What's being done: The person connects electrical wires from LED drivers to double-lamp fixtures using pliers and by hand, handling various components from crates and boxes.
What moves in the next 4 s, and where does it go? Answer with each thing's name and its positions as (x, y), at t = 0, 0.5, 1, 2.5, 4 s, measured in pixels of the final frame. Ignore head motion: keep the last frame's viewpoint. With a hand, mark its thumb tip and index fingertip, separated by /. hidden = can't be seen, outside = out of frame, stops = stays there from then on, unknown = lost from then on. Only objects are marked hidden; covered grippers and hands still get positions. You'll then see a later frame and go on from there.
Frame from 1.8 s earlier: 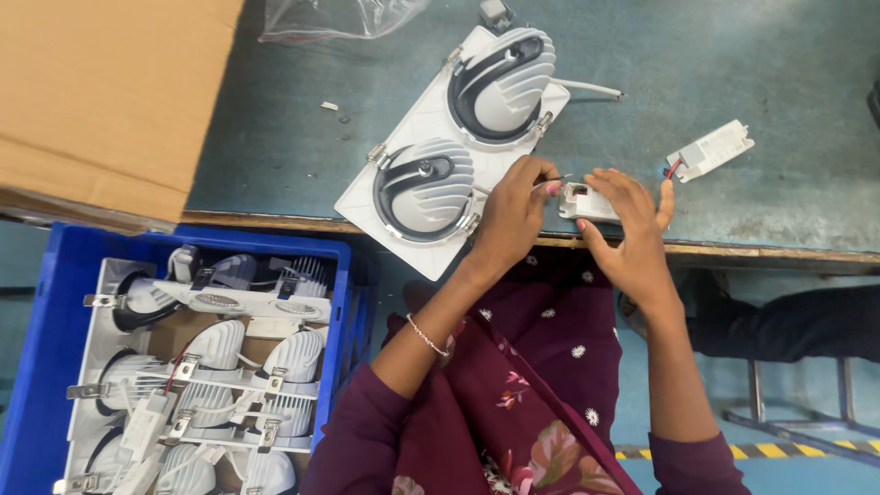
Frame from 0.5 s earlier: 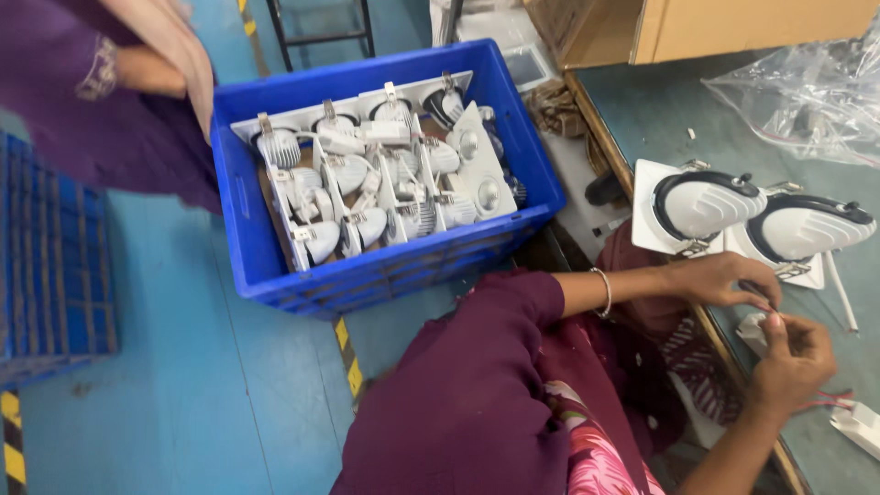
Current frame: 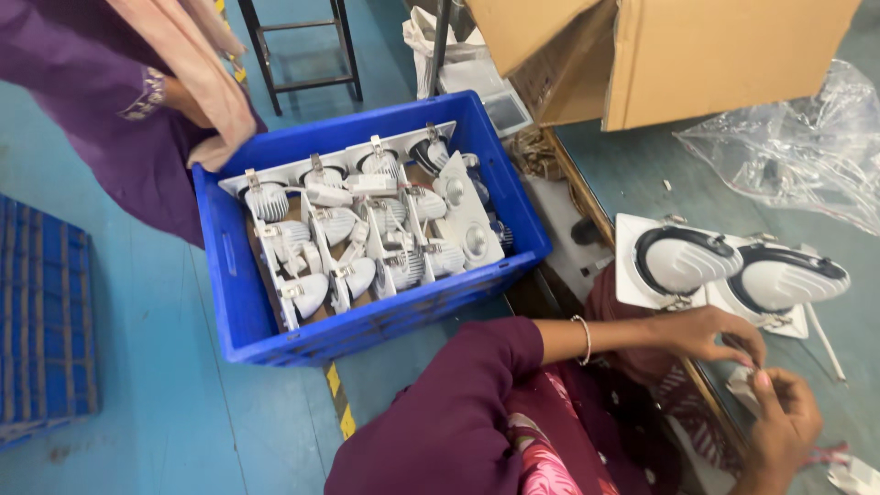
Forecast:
white LED driver: (744, 386) (752, 404) (771, 410) (778, 428) (772, 421)
left hand: (746, 368)/(759, 361) (752, 374)/(761, 367) (738, 364)/(744, 359) (751, 389)/(759, 385) (754, 386)/(762, 383)
right hand: (756, 380)/(758, 384) (773, 404)/(775, 409) (748, 385)/(754, 380) (760, 409)/(762, 411) outside

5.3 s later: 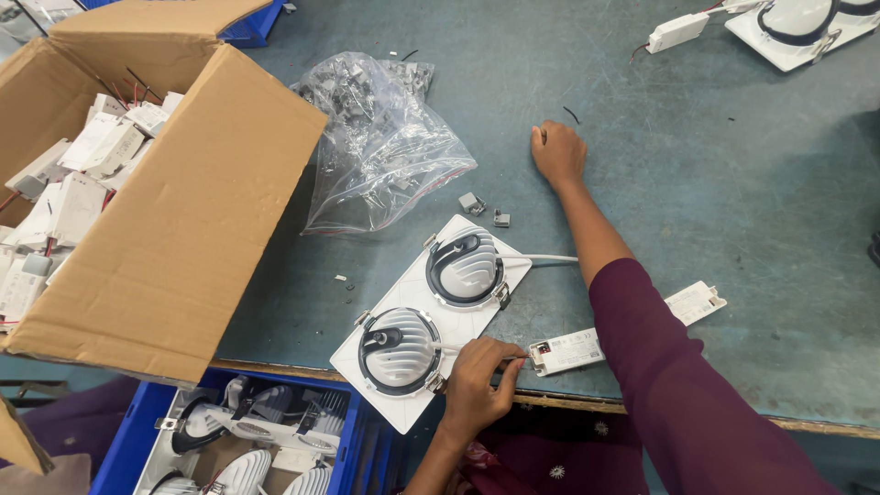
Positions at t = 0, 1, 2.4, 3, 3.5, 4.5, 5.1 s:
red-handled pliers: hidden hidden (497, 54) (538, 143) (565, 255) (578, 364) (584, 374)
left hand: (520, 361)/(519, 356) (518, 358)/(518, 353) (523, 363)/(524, 357) (522, 351)/(520, 347) (523, 371)/(523, 365) (537, 350)/(535, 347) (538, 354)/(536, 345)
right hand: (534, 129)/(544, 141) (535, 128)/(545, 141) (538, 104)/(525, 78) (543, 190)/(539, 186) (564, 261)/(563, 202) (635, 303)/(617, 316) (551, 354)/(554, 349)

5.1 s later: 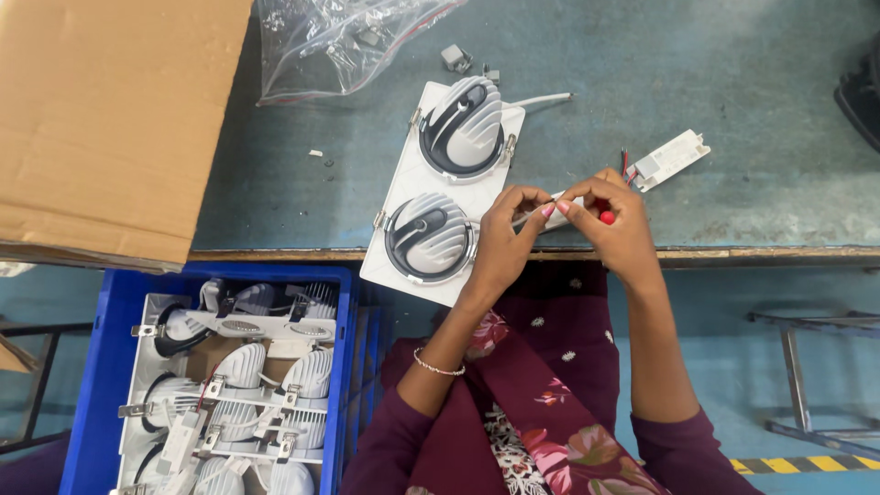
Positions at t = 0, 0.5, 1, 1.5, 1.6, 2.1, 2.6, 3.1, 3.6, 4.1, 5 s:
red-handled pliers: (604, 213) (572, 252) (586, 182) (552, 174) (548, 174) (547, 178) (554, 182) (561, 187) (576, 187) (571, 191) (572, 198)
left hand: (548, 207)/(545, 199) (536, 201)/(536, 197) (530, 205)/(524, 195) (530, 211)/(523, 200) (531, 211)/(524, 201) (533, 212)/(526, 203) (535, 211)/(529, 203) (534, 208)/(530, 203) (531, 206)/(527, 200) (536, 202)/(525, 198) (542, 208)/(533, 202)
right hand: (561, 206)/(563, 202) (557, 206)/(556, 209) (647, 149)/(629, 123) (587, 155)/(577, 137) (583, 156)/(572, 138) (575, 155)/(564, 140) (577, 155)/(565, 139) (574, 160)/(563, 142) (613, 149)/(602, 128) (603, 151)/(592, 129) (607, 155)/(596, 149)

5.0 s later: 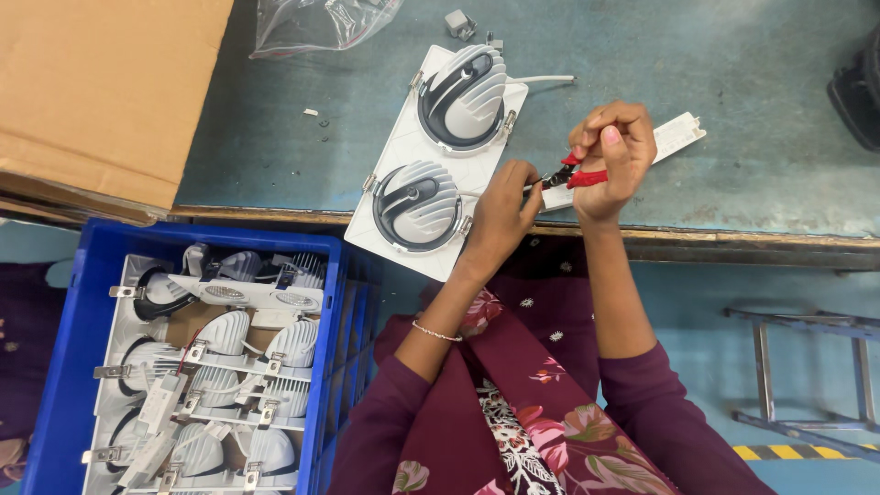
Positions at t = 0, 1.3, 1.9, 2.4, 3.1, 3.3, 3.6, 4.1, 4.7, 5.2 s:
red-handled pliers: (575, 169) (587, 158) (595, 161) (594, 162) (595, 161) (595, 163) (598, 165) (599, 165) (602, 159) (637, 121)
right hand: (611, 130)/(600, 124) (592, 120)/(586, 117) (595, 122)/(590, 119) (595, 124)/(589, 118) (598, 120)/(592, 114) (594, 119)/(590, 115) (596, 117)/(591, 114) (598, 116)/(593, 113) (594, 116)/(591, 114) (644, 85)/(650, 65)

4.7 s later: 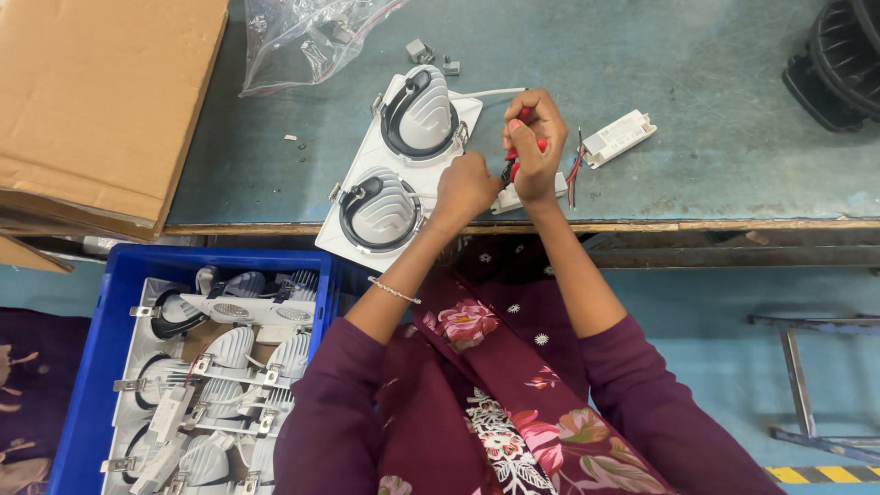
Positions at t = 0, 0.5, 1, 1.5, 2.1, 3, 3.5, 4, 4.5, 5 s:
white LED driver: (527, 194) (527, 194) (527, 188) (520, 198) (517, 193) (511, 194) (513, 197) (520, 198) (520, 194) (504, 140)
red-handled pliers: (518, 154) (550, 121) (540, 70) (562, 79) stops
small grey terminal cap: (451, 66) (451, 66) (451, 66) (444, 62) (518, 150) (476, 182) (476, 183) (482, 191) (491, 194) (469, 176)
left hand: (495, 181)/(482, 181) (491, 188)/(484, 180) (491, 190)/(486, 186) (483, 190)/(484, 187) (474, 194)/(476, 183) (473, 195)/(477, 189) (475, 196)/(478, 190) (490, 194)/(486, 182) (496, 200)/(487, 188) (481, 176)/(469, 166)
right hand: (513, 120)/(512, 119) (556, 91)/(558, 74) (511, 93)/(529, 67) (451, 83)/(437, 53) (545, 153)/(527, 151) (494, 199)/(490, 176) (499, 196)/(498, 180) (491, 205)/(492, 186) (504, 209)/(501, 187) (496, 183)/(548, 138)

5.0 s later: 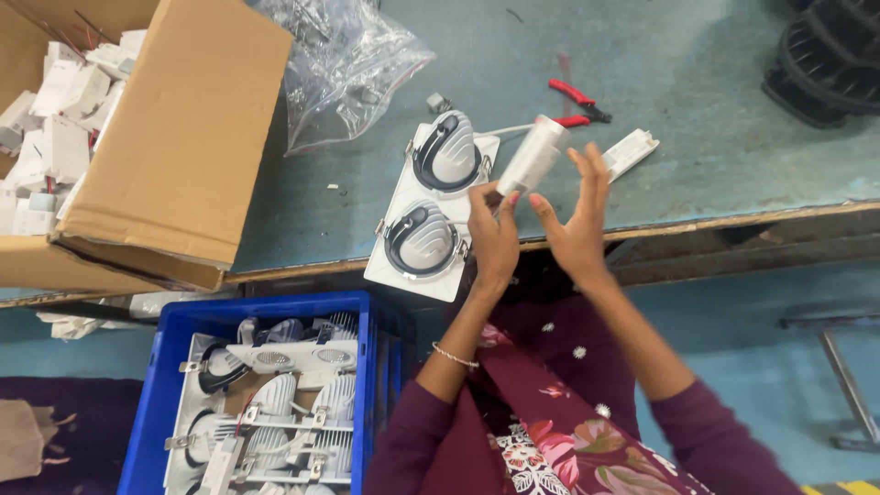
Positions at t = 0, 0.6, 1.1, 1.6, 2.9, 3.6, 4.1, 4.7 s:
white double-lamp fixture: (435, 205) (428, 196) (433, 201) (432, 202) (414, 190) stops
white LED driver: (531, 159) (428, 187) (427, 192) (422, 192) (398, 176) stops
white LED driver: (627, 154) (627, 154) (627, 154) (627, 154) (627, 154) (627, 154) (646, 134) (645, 136)
left hand: (514, 193)/(502, 186) (454, 208)/(439, 189) (445, 215)/(449, 207) (445, 217)/(419, 194) (539, 181)/(546, 164) (522, 182)/(521, 183) (517, 183)/(515, 182) (519, 176)/(517, 174)
right hand: (530, 197)/(574, 151) (455, 184)/(471, 196) (538, 134)/(544, 134) (533, 178)/(538, 181) (541, 176)/(542, 178) (534, 185)/(538, 186) (609, 143)/(603, 147) (535, 172)/(532, 172)

